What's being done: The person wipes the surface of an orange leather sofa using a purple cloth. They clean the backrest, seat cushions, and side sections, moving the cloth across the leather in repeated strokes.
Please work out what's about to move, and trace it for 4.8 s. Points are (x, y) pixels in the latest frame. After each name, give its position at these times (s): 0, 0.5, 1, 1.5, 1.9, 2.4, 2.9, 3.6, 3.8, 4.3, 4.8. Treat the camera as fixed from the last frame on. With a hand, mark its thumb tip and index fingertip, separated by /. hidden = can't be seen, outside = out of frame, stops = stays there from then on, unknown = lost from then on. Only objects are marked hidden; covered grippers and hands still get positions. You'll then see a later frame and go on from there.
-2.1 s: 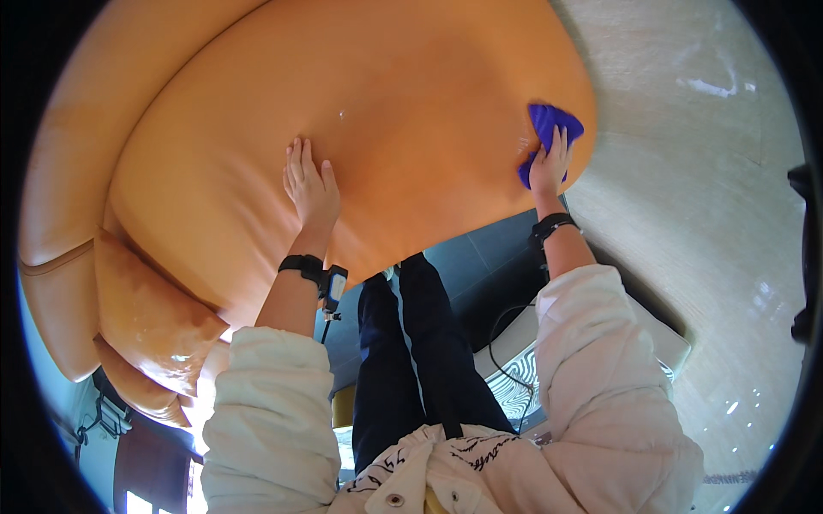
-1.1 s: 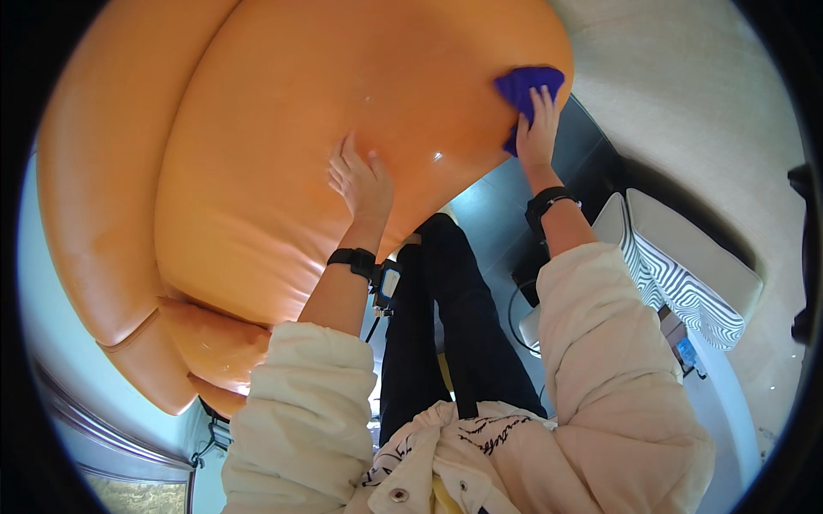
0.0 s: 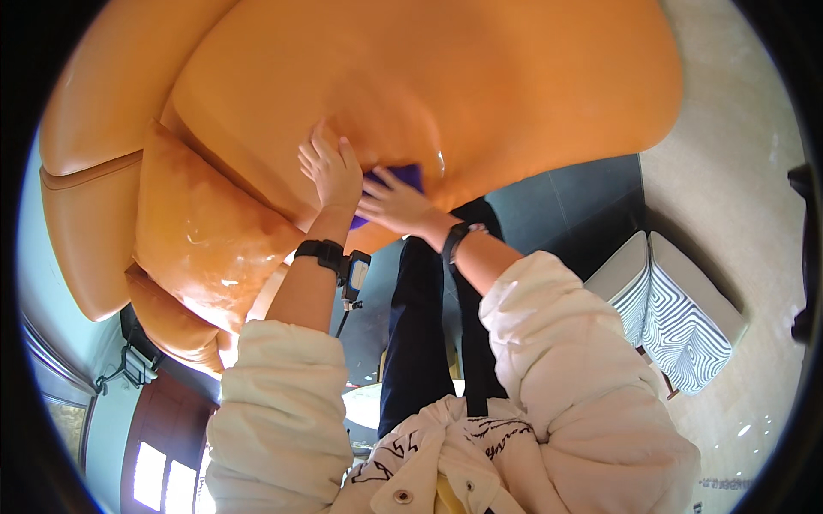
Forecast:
purple cloth: (386, 191) (513, 45) (365, 135) (536, 1) (361, 80) outside (348, 3) outside outside (270, 25) (383, 203)
left hand: (344, 140)/(320, 119) (323, 130)/(310, 112) (294, 107)/(274, 99) (322, 81)/(309, 61) (292, 67)/(275, 48) (342, 40)/(307, 28) (341, 55)/(305, 43) (352, 42)/(318, 31) (356, 31)/(323, 18) (256, 121)/(241, 111) (278, 147)/(264, 135)
right hand: (372, 213)/(351, 203) (489, 54)/(494, 27) (372, 154)/(351, 145) (506, 3)/outside (367, 104)/(345, 82) outside (347, 23)/outside outside outside (258, 37)/(250, 29) (385, 229)/(369, 223)

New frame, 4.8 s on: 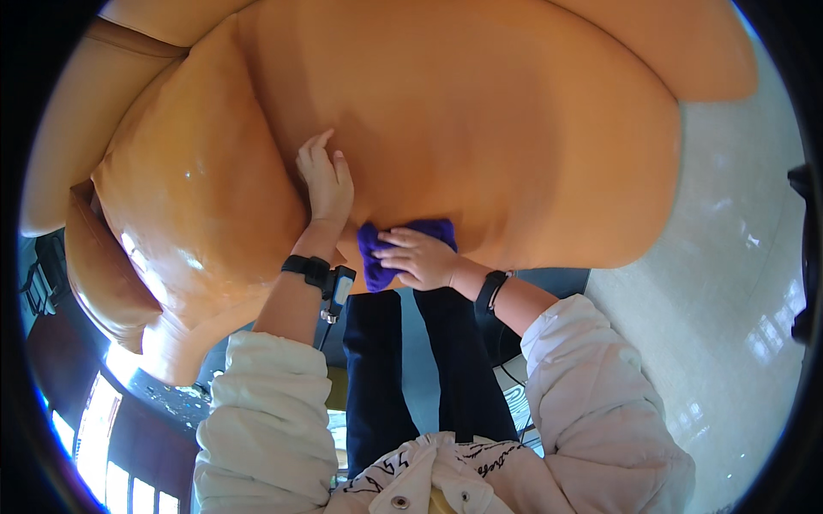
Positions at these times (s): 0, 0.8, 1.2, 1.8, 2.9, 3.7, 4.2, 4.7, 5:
purple cloth: (404, 249) (523, 188) (489, 163) (545, 122) (465, 147) (426, 9) (334, 28) (357, 95) (378, 152)
left hand: (335, 152)/(328, 131) (380, 168)/(363, 139) (366, 143)/(350, 114) (372, 107)/(337, 78) (372, 111)/(336, 85) (330, 72)/(284, 60) (324, 76)/(279, 63) (335, 123)/(309, 98) (316, 195)/(301, 161)
right hand: (397, 274)/(383, 263) (527, 195)/(535, 161) (452, 173)/(461, 141) (532, 126)/(539, 99) (465, 168)/(444, 151) outside (316, 46)/(300, 36) (342, 118)/(326, 105) (380, 172)/(355, 161)

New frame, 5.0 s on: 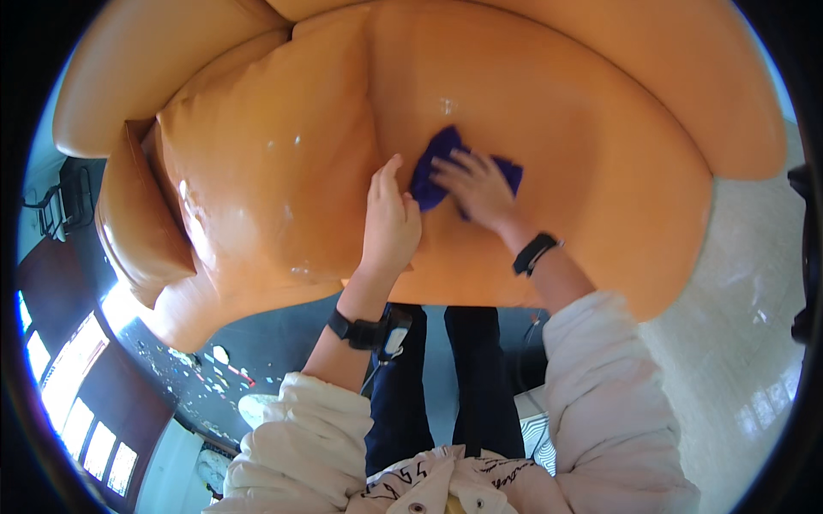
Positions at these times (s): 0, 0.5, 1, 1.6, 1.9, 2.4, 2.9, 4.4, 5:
purple cloth: (460, 172) (436, 86) (380, 220) (387, 42) (368, 31) (384, 222) (453, 56) (414, 288) (427, 237)
orange leather throw pillow: (273, 167) (268, 176) (212, 176) stops
left hand: (404, 199)/(398, 162) (378, 218)/(373, 190) (300, 192)/(295, 164) (365, 170)/(343, 142) (364, 162)/(343, 137) (330, 159)/(304, 140) (359, 144)/(331, 120) (354, 302)/(339, 284) (377, 272)/(367, 249)
right hand: (458, 192)/(437, 175) (418, 95)/(405, 73) (369, 241)/(351, 232) (369, 45)/(358, 29) (342, 38)/(333, 24) (356, 243)/(340, 235) (410, 36)/(402, 17) (410, 310)/(405, 301) (414, 256)/(403, 247)

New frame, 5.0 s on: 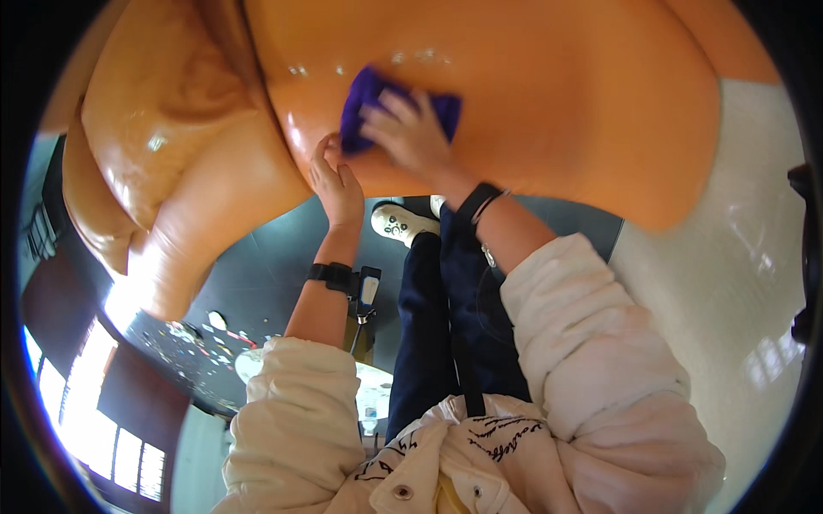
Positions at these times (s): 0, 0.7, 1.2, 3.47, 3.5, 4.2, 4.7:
purple cloth: (396, 114) (581, 166) (447, 159) (366, 177) (366, 175) (542, 203) (583, 280)
left hand: (340, 163)/(326, 138) (457, 166)/(469, 129) (481, 171)/(492, 137) (304, 223)/(305, 206) (301, 225)/(302, 207) (547, 226)/(560, 217) (656, 265)/(651, 261)
right hand: (383, 139)/(369, 129) (570, 169)/(582, 153) (434, 185)/(422, 169) (357, 171)/(396, 176) (352, 173)/(391, 176) (545, 209)/(563, 201) (586, 285)/(589, 282)

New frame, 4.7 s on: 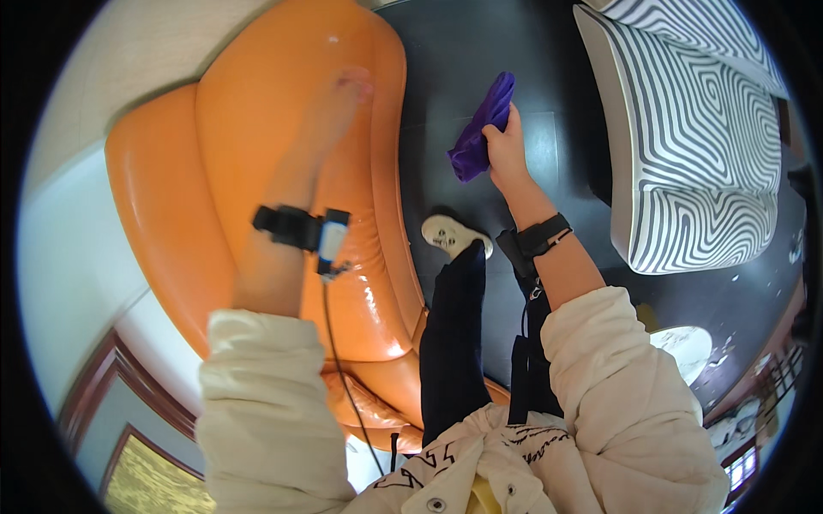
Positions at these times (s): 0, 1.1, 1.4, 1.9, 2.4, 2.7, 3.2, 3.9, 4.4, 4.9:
purple cloth: (481, 128) (384, 43) (387, 60) (353, 21) (398, 55) (370, 43) (409, 65) (396, 102) (387, 156) (396, 60)
left hand: (352, 80)/(365, 72) (373, 53)/(365, 36) (362, 56)/(356, 36) (366, 51)/(356, 36) (366, 49)/(356, 33) (363, 45)/(353, 23) (377, 75)/(373, 55) (349, 87)/(350, 71) (348, 84)/(355, 70) (353, 96)/(361, 78)
right hand: (483, 127)/(496, 98) (380, 39)/(379, 21) (381, 59)/(381, 47) (348, 11)/(341, 9) (394, 51)/(394, 45) (364, 62)/(365, 43) (404, 55)/(403, 47) (392, 95)/(401, 87) (374, 189)/(366, 174) (389, 45)/(393, 32)

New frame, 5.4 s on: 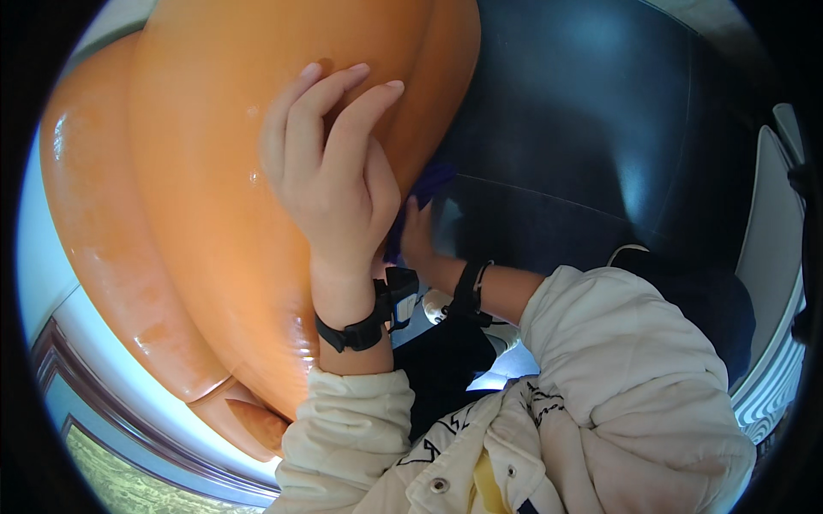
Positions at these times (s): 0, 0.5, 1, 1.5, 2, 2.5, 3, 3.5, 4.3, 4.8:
purple cloth: (418, 206) (451, 114) (445, 79) (418, 152) (420, 178) (440, 102) (359, 147) (301, 233) (429, 104) (375, 226)
left hand: (350, 126)/(387, 89) (343, 140)/(375, 99) (306, 134)/(327, 93) (320, 233)/(280, 197) (345, 233)/(304, 206) (334, 208)/(290, 180) (333, 294)/(296, 281) (340, 324)/(303, 308) (336, 276)/(324, 258) (336, 275)/(322, 254)
right hand: (411, 195)/(426, 183) (439, 121)/(460, 92) (412, 115)/(451, 71) (391, 163)/(428, 127) (379, 194)/(415, 168) (393, 124)/(403, 101) (346, 152)/(341, 101) (318, 264)/(298, 241) (420, 91)/(448, 63) (356, 232)/(376, 200)

